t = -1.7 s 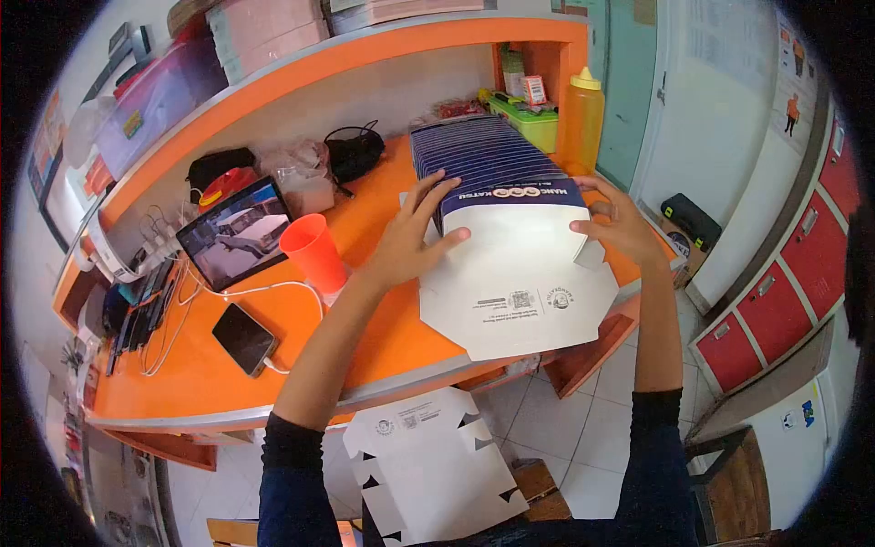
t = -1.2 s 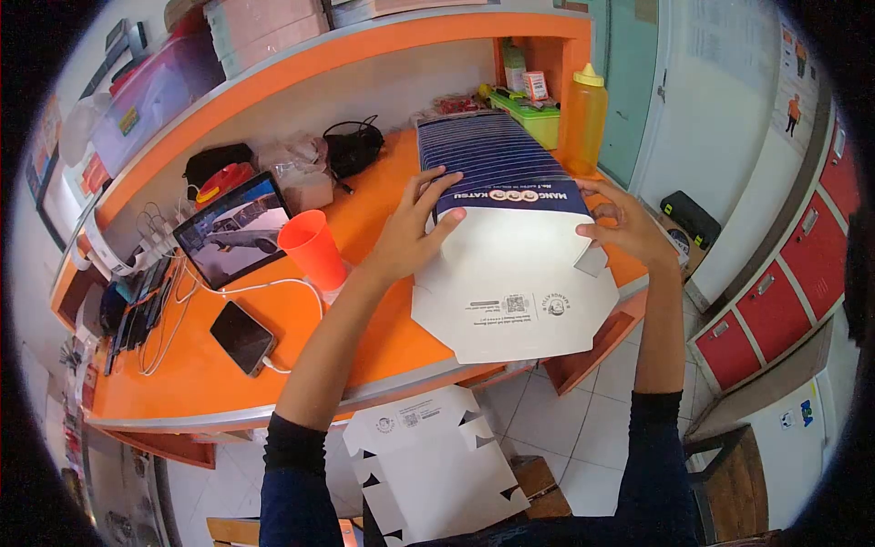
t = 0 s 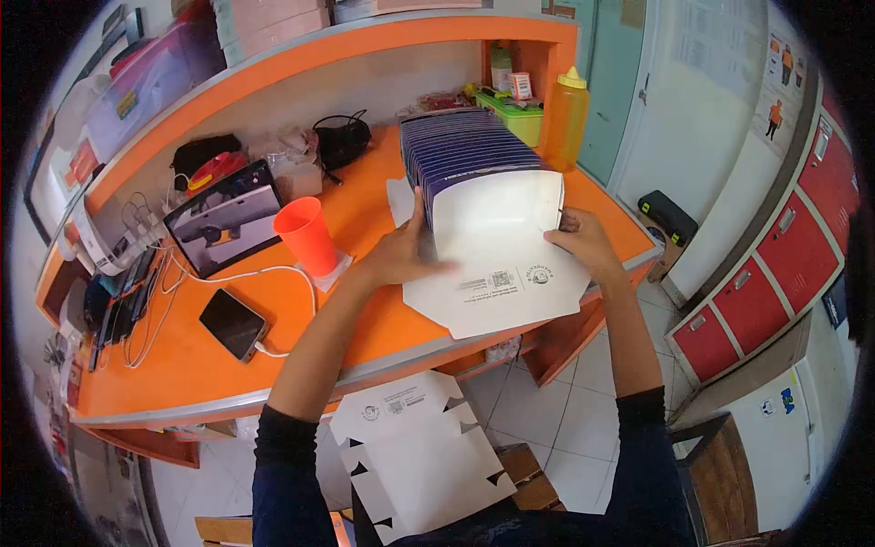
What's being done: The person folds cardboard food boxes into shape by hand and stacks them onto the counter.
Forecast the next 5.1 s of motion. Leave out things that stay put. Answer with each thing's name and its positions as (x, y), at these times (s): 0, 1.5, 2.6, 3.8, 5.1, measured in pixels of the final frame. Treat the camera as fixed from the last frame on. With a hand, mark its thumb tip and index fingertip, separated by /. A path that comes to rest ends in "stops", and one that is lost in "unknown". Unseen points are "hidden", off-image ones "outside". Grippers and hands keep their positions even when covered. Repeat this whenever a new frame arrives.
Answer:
navy and white cardboard food box: (498, 242) (487, 225) stops
navy and white cardboard food box: (418, 454) (418, 454) (386, 496) (411, 497) (417, 485)
stack of nested navy food boxes: (465, 145) (446, 143) (365, 321) stops
left hand: (455, 271)/(413, 188) (440, 197)/(422, 164) (408, 503)/(422, 496) (409, 534)/(425, 523) outside
right hand: (545, 236)/(543, 219) (546, 160)/(544, 154) outside/(417, 530) (423, 489)/(410, 470) (482, 406)/(462, 408)

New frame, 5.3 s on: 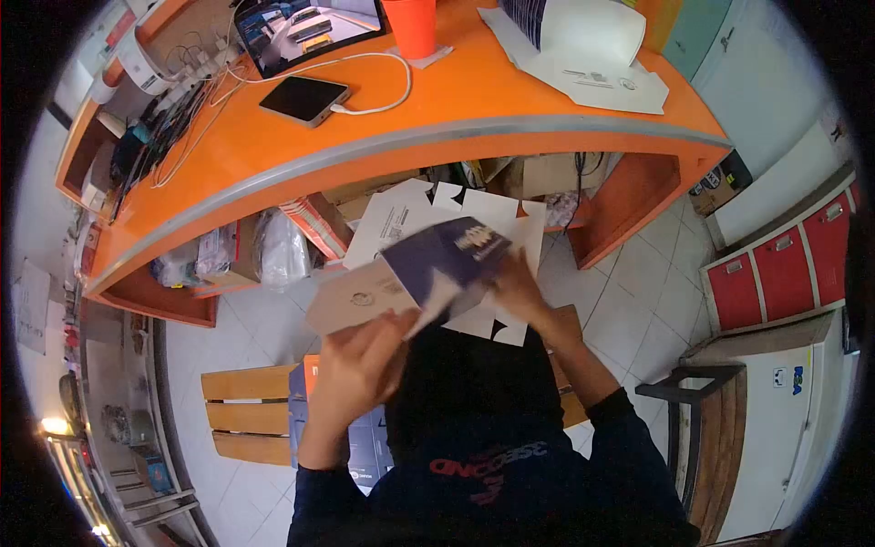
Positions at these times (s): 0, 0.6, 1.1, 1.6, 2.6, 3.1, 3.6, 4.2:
navy and white cardboard food box: (424, 273) (442, 270) (458, 287) (455, 286) (445, 225) (655, 46) (602, 58) (600, 54)
left hand: (403, 340)/(414, 317) (458, 313)/(456, 303) (449, 302)/(458, 295) (455, 285)/(461, 288) (494, 257)/(505, 257) (725, 117)/(715, 97) (551, 61)/(522, 19) (558, 34)/outside
right hand: (480, 280)/(484, 250) (493, 272)/(482, 256) (481, 249)/(493, 233) (468, 292)/(470, 275) (504, 294)/(536, 242) (710, 71)/(726, 41) (646, 43)/(651, 21) (652, 37)/(645, 22)

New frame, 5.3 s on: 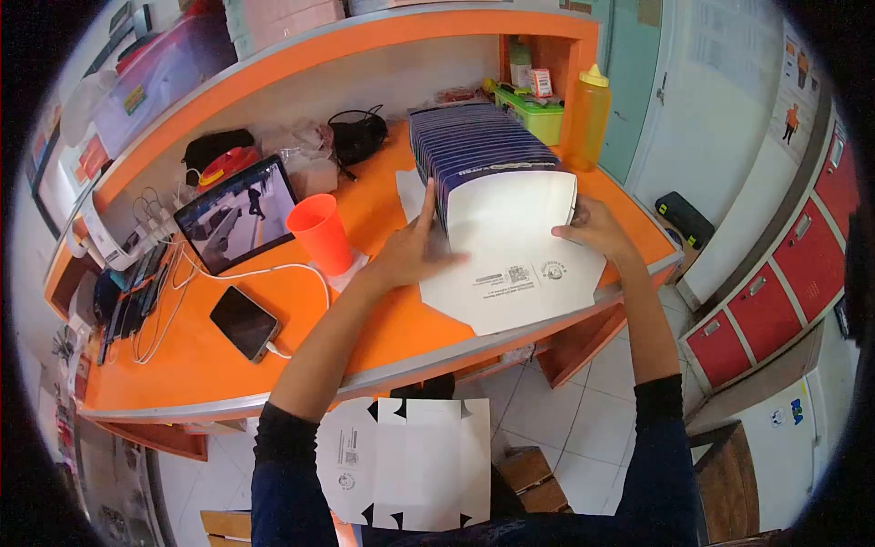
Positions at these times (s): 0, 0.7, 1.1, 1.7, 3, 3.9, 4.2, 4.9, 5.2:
navy and white cardboard food box: (510, 239) (509, 224) stops
navy and white cardboard food box: (407, 462) (407, 462) (407, 462) (407, 462) (418, 479) (362, 524) (344, 516) (380, 514) (391, 504)
stack of nested navy food boxes: (472, 139) (472, 134) (469, 134) (456, 159) stops
left hand: (465, 262)/(425, 181) (459, 205)/(436, 148) (459, 190)/(450, 164) (452, 459)/(456, 419) (434, 528)/(430, 484) outside/(387, 542) (367, 539)/(370, 529) (392, 542)/outside (396, 531)/(389, 506)
right hand: (554, 234)/(555, 206) (571, 170)/(562, 134) (554, 156)/(541, 145) (508, 394)/(515, 369) (488, 440)/(491, 423) outside/(372, 526) outside/(368, 531) (377, 520)/(367, 512) (385, 502)/(378, 491)

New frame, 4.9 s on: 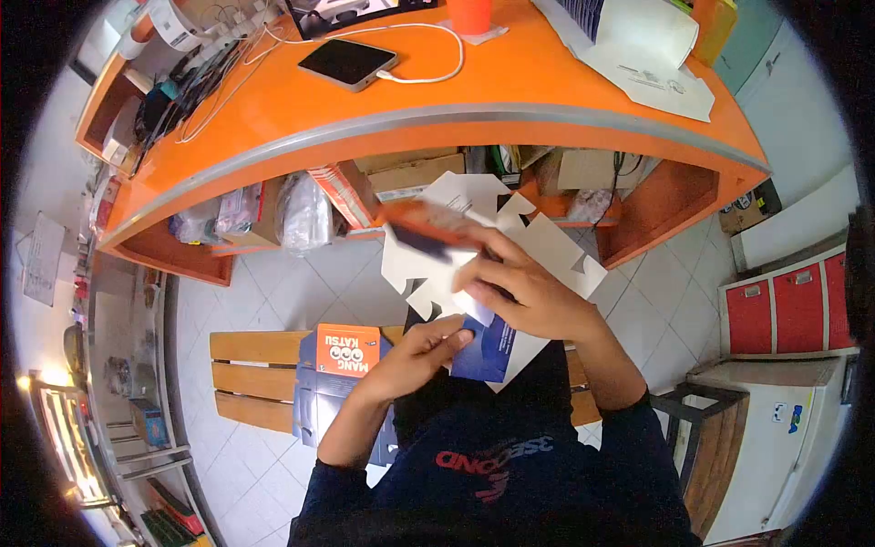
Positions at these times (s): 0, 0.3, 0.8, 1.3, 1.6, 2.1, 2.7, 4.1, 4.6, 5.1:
navy and white cardboard food box: (465, 294) (475, 289) (515, 270) (487, 303) (466, 305) (460, 273) (473, 263) (427, 257) (436, 227) (469, 209)
left hand: (474, 335)/(473, 348) (474, 326)/(470, 293) (471, 402)/(486, 289) (501, 402)/(508, 371) (503, 367)/(509, 337) (513, 393)/(525, 316) (482, 343)/(497, 306) (356, 239)/(385, 217) (389, 213)/(422, 200) (485, 234)/(502, 208)
right hand: (473, 289)/(460, 276) (483, 271)/(477, 255) (587, 211)/(575, 220) (565, 197)/(553, 206) (511, 330)/(517, 308) (530, 260)/(540, 254) (544, 313)/(539, 308) (488, 359)/(467, 354) (488, 327)/(489, 279) (520, 280)/(542, 248)

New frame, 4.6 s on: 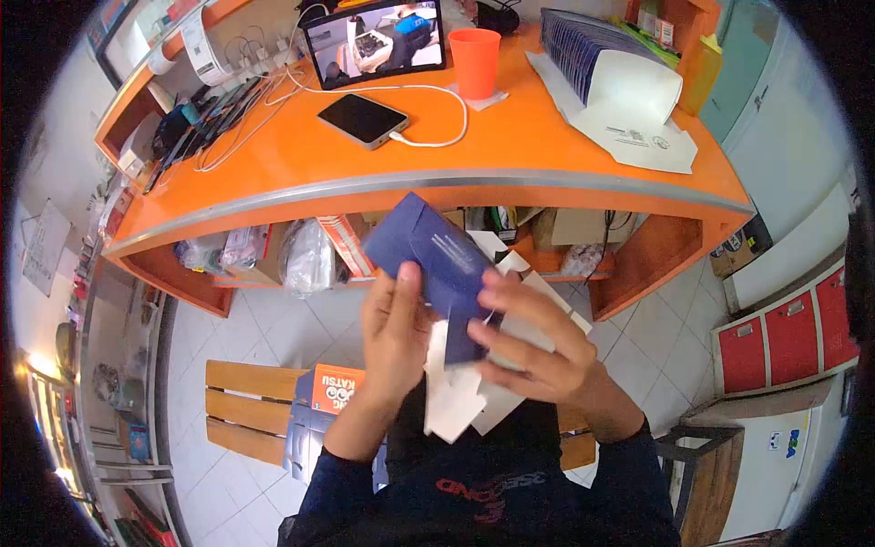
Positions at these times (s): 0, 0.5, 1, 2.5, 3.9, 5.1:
navy and white cardboard food box: (437, 280) (462, 266) (636, 116) (629, 128) (630, 115) (629, 111)
left hand: (401, 266)/(428, 258) (479, 287)/(494, 266) (742, 234)/(730, 197) (617, 81)/(613, 50) (610, 81)/(596, 23) (537, 340)/(558, 297)
right hand: (479, 365)/(481, 324) (507, 326)/(525, 299) (724, 136)/(750, 114) (683, 88)/(675, 100) (680, 94)/(680, 70) (592, 293)/(599, 279)

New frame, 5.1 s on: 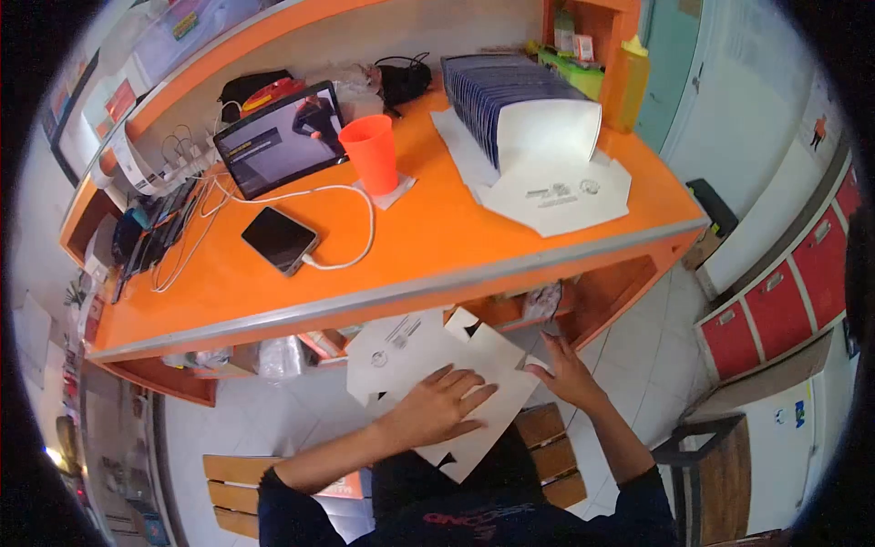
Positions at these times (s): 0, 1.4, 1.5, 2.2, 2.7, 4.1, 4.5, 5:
navy and white cardboard food box: (444, 383) (416, 397) (416, 397) (435, 418) (382, 460) (409, 476) (409, 467) (410, 454)
stack of nested navy food boxes: (503, 90) (487, 92) (483, 116) stops
left hand: (479, 429)/(492, 386) (455, 214)/(463, 185) (436, 309)/(442, 286) (443, 451)/(440, 420) (383, 455)/(397, 447) (413, 480)/(426, 474) (403, 526)/(405, 447) (411, 500)/(395, 490)
right hand: (538, 361)/(545, 344) (498, 200)/(509, 188) (495, 326)/(503, 305) (490, 420)/(500, 414) (435, 510)/(412, 475) (410, 447)/(409, 439) (454, 423)/(456, 415) (492, 373)/(487, 361)

